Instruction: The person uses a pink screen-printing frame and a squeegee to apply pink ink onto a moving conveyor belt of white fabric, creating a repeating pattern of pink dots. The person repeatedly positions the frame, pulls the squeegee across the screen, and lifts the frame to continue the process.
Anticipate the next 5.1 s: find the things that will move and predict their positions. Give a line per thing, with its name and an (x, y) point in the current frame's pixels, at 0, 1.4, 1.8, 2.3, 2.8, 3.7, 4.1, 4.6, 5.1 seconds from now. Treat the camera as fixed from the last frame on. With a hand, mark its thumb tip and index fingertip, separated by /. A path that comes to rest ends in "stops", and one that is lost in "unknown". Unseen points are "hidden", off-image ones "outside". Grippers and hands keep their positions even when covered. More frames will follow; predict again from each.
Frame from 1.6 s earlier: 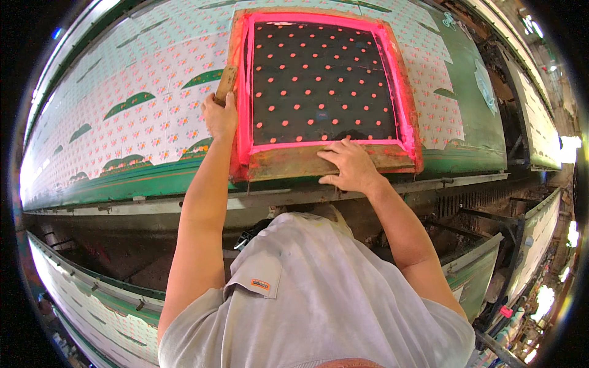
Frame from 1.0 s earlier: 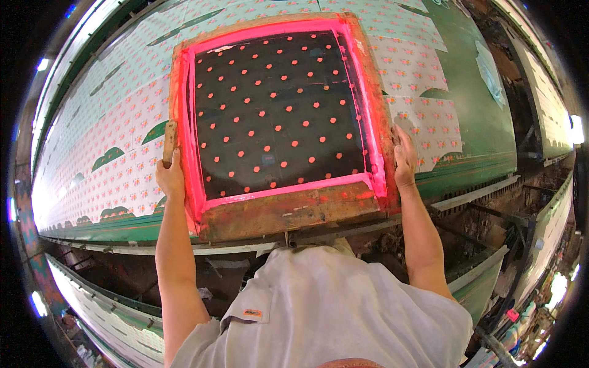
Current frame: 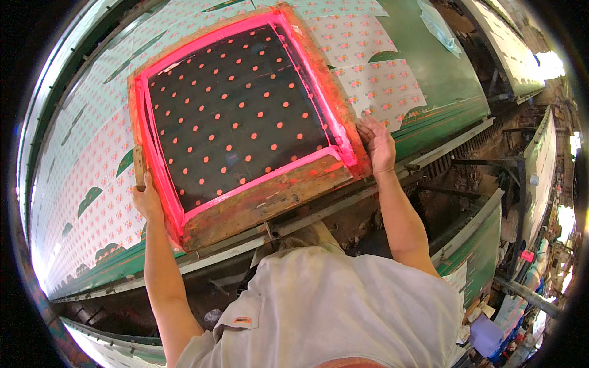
pink-edged wooden screen-printing frame: (235, 120) (139, 300) (137, 294) (134, 294) (131, 289) (168, 331) (169, 343) (191, 346) (206, 328)
paint-stained wooden squeegee: (269, 202) (205, 333) (204, 329) (202, 332) (198, 326) (234, 340) (237, 343) (253, 327) (258, 299)
left hand: (147, 172)/(142, 187) (143, 361)/(143, 352) (146, 351)/(147, 344) (132, 340)/(133, 332) (123, 331)/(124, 325) (176, 354)/(177, 354) outside outside outside
right hand: (386, 128)/(367, 118) (195, 228)/(175, 227) (192, 232)/(175, 228) (229, 261)/(201, 246) (241, 264)/(210, 249) (233, 250)/(203, 250) (198, 238)/(177, 248) (208, 201)/(186, 220) (211, 164)/(192, 189)

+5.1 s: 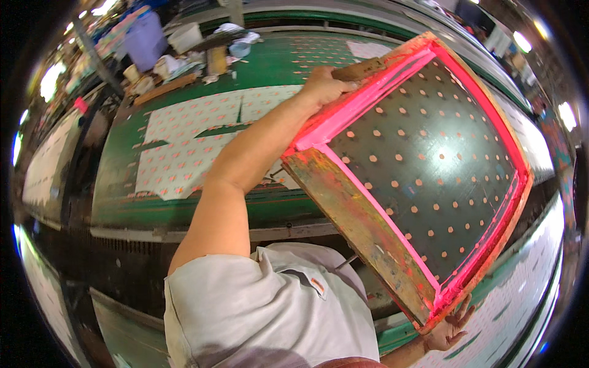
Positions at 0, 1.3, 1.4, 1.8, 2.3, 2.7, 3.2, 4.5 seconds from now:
pink-edged wooden screen-printing frame: (425, 164) (248, 120) (249, 121) (257, 119) (254, 119) (263, 129) (257, 130) (253, 138)
paint-stained wooden squeegee: (361, 230) (240, 209) (240, 210) (247, 212) (244, 210) (240, 204) (245, 176) (266, 82)
left hand: (357, 87)/(350, 78) (156, 133)/(155, 132) (161, 134)/(158, 134) (169, 142)/(165, 141) (172, 142)/(169, 142) (178, 142)/(176, 141) (181, 140)/(177, 144) (174, 145)/(167, 144)
right hand: (467, 332)/(474, 304) (370, 176)/(363, 163) (369, 176)/(362, 166) (372, 177)/(365, 167) (369, 180)/(369, 168) (267, 226)/(260, 207) (260, 177)/(252, 165) (273, 80)/(271, 74)

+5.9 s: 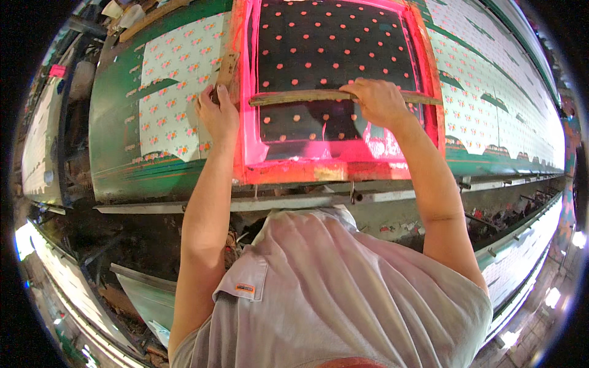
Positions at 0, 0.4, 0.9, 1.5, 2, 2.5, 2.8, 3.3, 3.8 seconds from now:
pink-edged wooden screen-printing frame: (335, 72) (337, 75) (353, 73) (354, 66) (349, 67) (371, 69) (389, 63) (382, 66) (374, 54)
paint-stained wooden squeegee: (344, 96) (349, 155) (352, 169) (349, 164) (351, 169) (360, 166) (378, 161) (375, 155) (370, 153)
left hand: (222, 88)/(212, 88) (232, 82)/(213, 79) (229, 85)/(210, 81) (217, 87)/(202, 98) (218, 94)/(203, 105) (212, 87)/(211, 91) (220, 81)/(217, 82) (236, 79)/(229, 78) (255, 83)/(252, 83)
right hand: (358, 99)/(344, 89) (359, 161)/(349, 146) (358, 188)/(357, 159) (444, 135)/(446, 114) (456, 128)/(448, 117) (481, 129)/(460, 107) (501, 131)/(481, 108) (472, 117)/(465, 104) (475, 117)/(468, 106)

